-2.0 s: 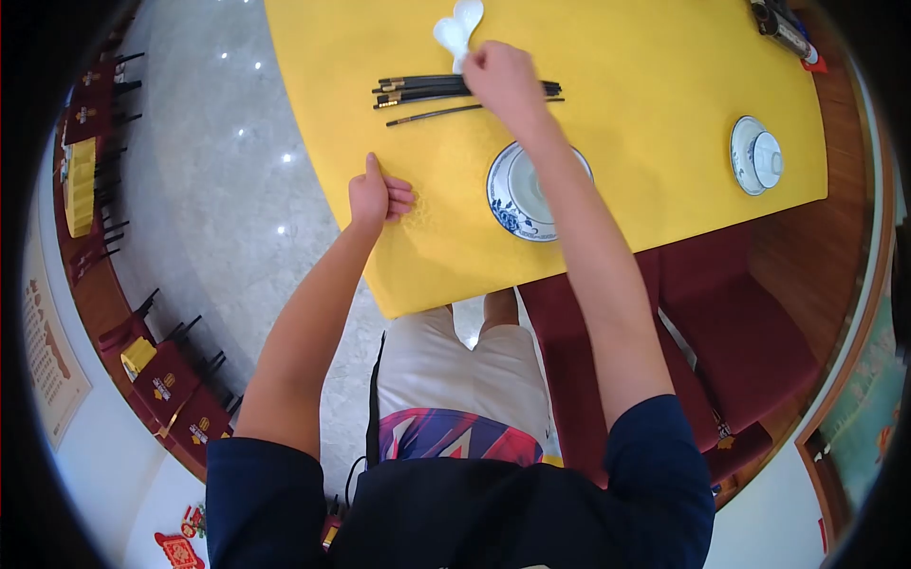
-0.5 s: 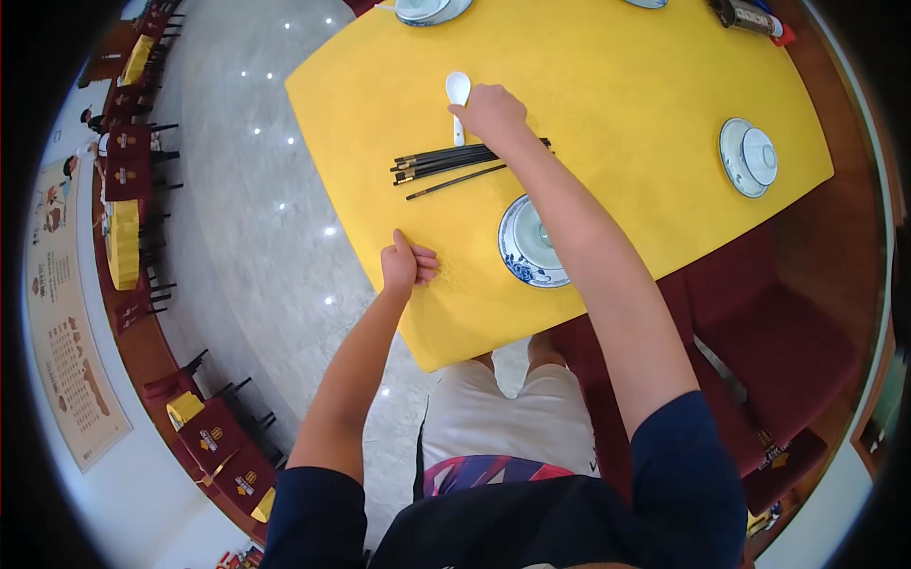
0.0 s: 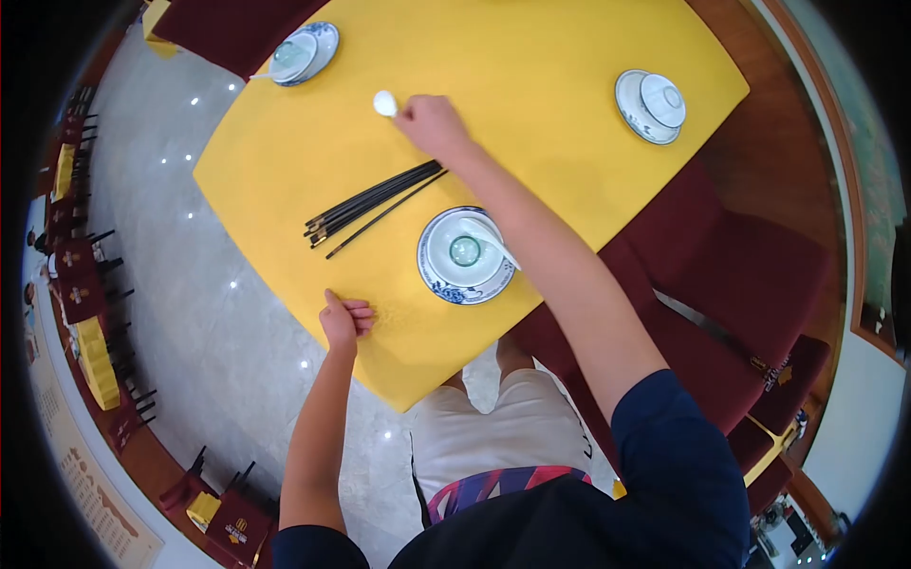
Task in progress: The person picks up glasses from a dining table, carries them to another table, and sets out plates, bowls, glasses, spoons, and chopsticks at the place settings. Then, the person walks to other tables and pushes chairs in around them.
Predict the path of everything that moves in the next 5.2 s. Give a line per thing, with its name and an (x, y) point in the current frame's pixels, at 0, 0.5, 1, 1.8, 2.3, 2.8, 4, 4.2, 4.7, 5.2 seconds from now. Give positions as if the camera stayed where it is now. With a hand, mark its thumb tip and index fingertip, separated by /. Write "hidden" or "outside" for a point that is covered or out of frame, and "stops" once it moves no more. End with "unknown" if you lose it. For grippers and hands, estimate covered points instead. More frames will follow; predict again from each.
white ceramic spoon: (391, 108) (710, 78) (676, 103) (684, 108) stops
pair of black chopsticks: (387, 211) (387, 211) (387, 211) (387, 211) (387, 211) (377, 222) (352, 218) (362, 211) (329, 230) (170, 190)
left hand: (328, 290)/(364, 307) (328, 289)/(360, 307) (327, 291)/(361, 308) (320, 293)/(361, 300) (272, 392)/(297, 384) (252, 459)/(254, 446) (185, 300)/(192, 300) (183, 292)/(189, 290) (180, 231)/(189, 229) (142, 217)/(156, 227)
right hand: (401, 121)/(410, 117) (735, 108)/(732, 110) (697, 115)/(696, 115) (328, 307)/(338, 319) (318, 231)/(358, 238) (349, 236)/(352, 253) (324, 226)/(330, 245) (333, 224)/(338, 237) (290, 241)/(293, 250) (163, 207)/(167, 214)

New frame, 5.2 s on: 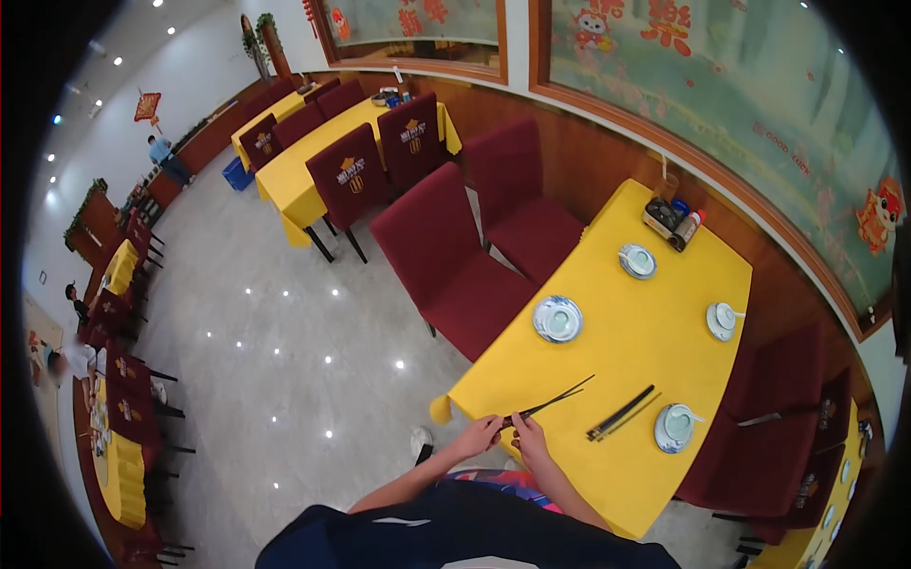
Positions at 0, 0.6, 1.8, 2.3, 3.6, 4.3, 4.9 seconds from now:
pair of black chopsticks: (549, 403) (417, 361) (547, 306) (640, 230) (617, 252) stops
left hand: (502, 419)/(505, 430) (383, 376)/(388, 384) (515, 290)/(514, 296) (620, 223)/(618, 230) (544, 250)/(542, 261) (511, 318)/(508, 324) (501, 328)/(498, 332)
right hand: (515, 415)/(513, 422) (449, 355)/(446, 356) (580, 341)/(581, 342) (676, 255)/(676, 258) (612, 404)/(613, 413) (608, 432)/(607, 437) (600, 421)/(604, 427)

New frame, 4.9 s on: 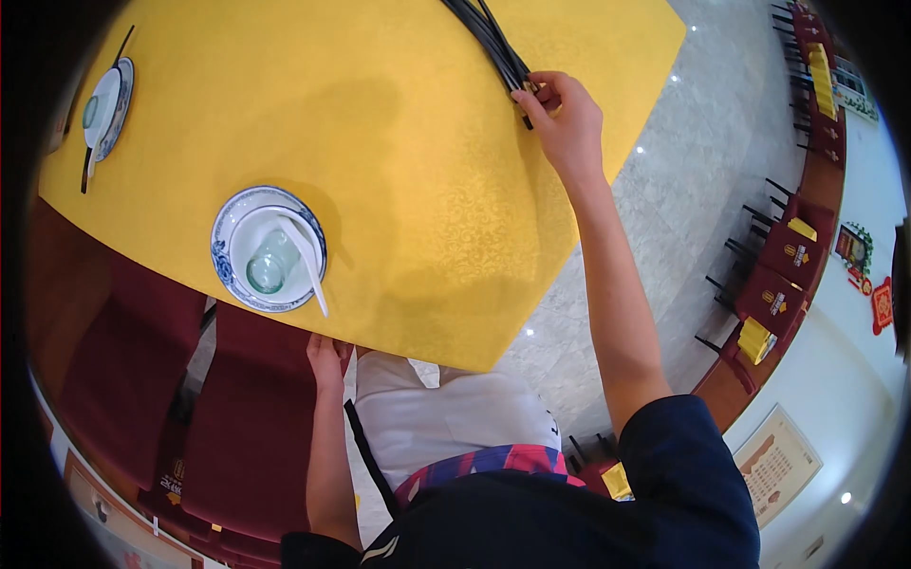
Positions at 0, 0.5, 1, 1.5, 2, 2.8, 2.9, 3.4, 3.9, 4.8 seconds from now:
pair of black chopsticks: (495, 31) (458, 40) (309, 158) (312, 89) (286, 95) (210, 202) (229, 202) (247, 208) (246, 220) (246, 220)
left hand: (328, 325)/(336, 329) (327, 330)/(336, 332) (218, 339)/(199, 298) (242, 136)/(252, 112) (258, 141)/(258, 132) (189, 256)/(195, 265) (206, 289)/(213, 286) (215, 300)/(219, 292) (210, 313)/(214, 299) (375, 487)/(376, 478)
right hand: (521, 94)/(533, 85) (505, 99)/(515, 96) (338, 255)/(342, 242) (329, 131)/(337, 117) (338, 110)/(333, 85) (259, 45)/(256, 45) (273, 70)/(271, 73) (267, 133)/(278, 136) (364, 120)/(380, 124) (529, 101)/(542, 113)

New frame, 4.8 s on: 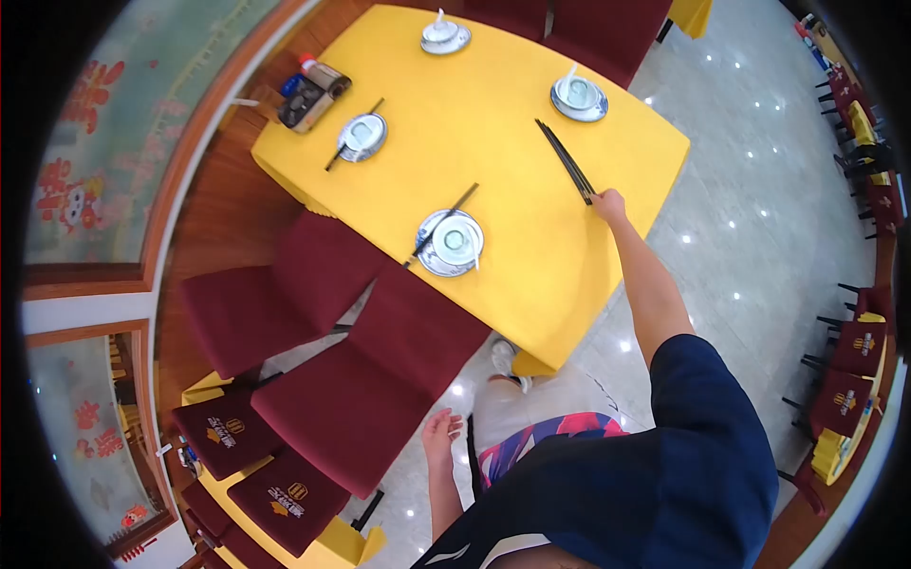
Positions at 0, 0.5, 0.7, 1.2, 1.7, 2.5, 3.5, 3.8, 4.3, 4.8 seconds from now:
pair of black chopsticks: (567, 161) (586, 200) (589, 227) (693, 295) (775, 253) (678, 113) (618, 126) (603, 124) (589, 119) (595, 124)
left hand: (446, 416)/(449, 411) (453, 416)/(459, 409) (471, 402)/(478, 399) (591, 204)/(576, 193) (584, 209)/(574, 209) (699, 149)/(693, 146) (600, 132)/(598, 126) (585, 135)/(589, 135) (569, 136)/(573, 135) (578, 167)/(567, 171)
right hand: (588, 194)/(596, 202) (596, 235)/(601, 241) (600, 255)/(602, 258) (689, 335)/(685, 339) (768, 295)/(763, 298) (714, 156)/(710, 158) (641, 104)/(638, 107) (622, 89)/(616, 91) (604, 82)/(600, 85) (628, 77)/(624, 83)

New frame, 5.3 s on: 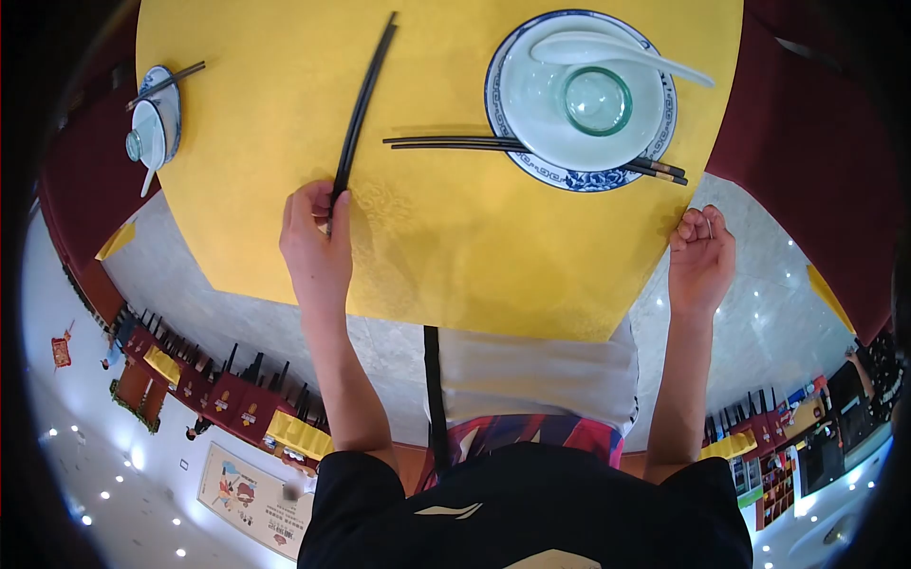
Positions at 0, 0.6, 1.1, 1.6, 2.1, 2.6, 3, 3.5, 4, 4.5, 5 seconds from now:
pair of black chopsticks: (359, 117) (280, 151) outside outside hidden hidden hidden hidden hidden hidden hidden
left hand: (344, 194)/(330, 190) (303, 201)/(296, 196) (619, 153)/(585, 90) (729, 13)/outside unknown
right hand: (722, 221)/(708, 213) (758, 248)/(745, 250) (681, 237)/(667, 172) (782, 195)/(774, 176) unknown

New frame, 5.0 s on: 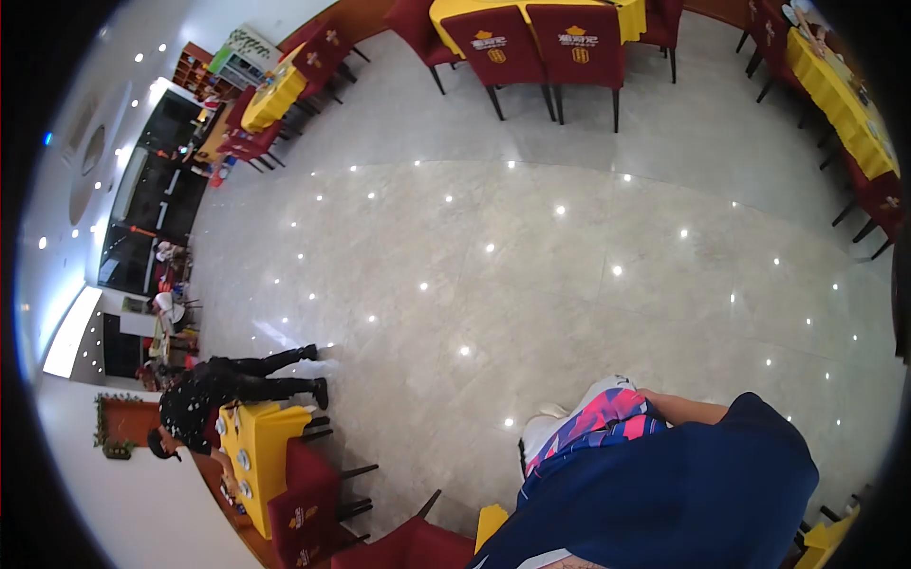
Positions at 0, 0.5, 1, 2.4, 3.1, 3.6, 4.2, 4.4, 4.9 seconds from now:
maroon covered dining chair: (578, 50) (578, 50) (578, 50) (578, 50) (582, 50) (582, 61) (584, 73) stops
left hand: (401, 463)/(413, 464) (466, 339)/(477, 341) (492, 198)/(507, 205) (530, 12)/outside (528, 12)/(528, 2) (526, 21)/(528, 12) (523, 37)/(526, 23) (522, 35)/(526, 23) (452, 17)/(454, 3)
right hand: (599, 419)/(590, 424) (645, 336)/(637, 345) (618, 268)/(618, 277) (597, 8)/(598, 5) (603, 9)/(600, 7) (605, 22)/(602, 21) (601, 36)/(602, 28) (579, 33)/(582, 21) (495, 19)/(507, 8)

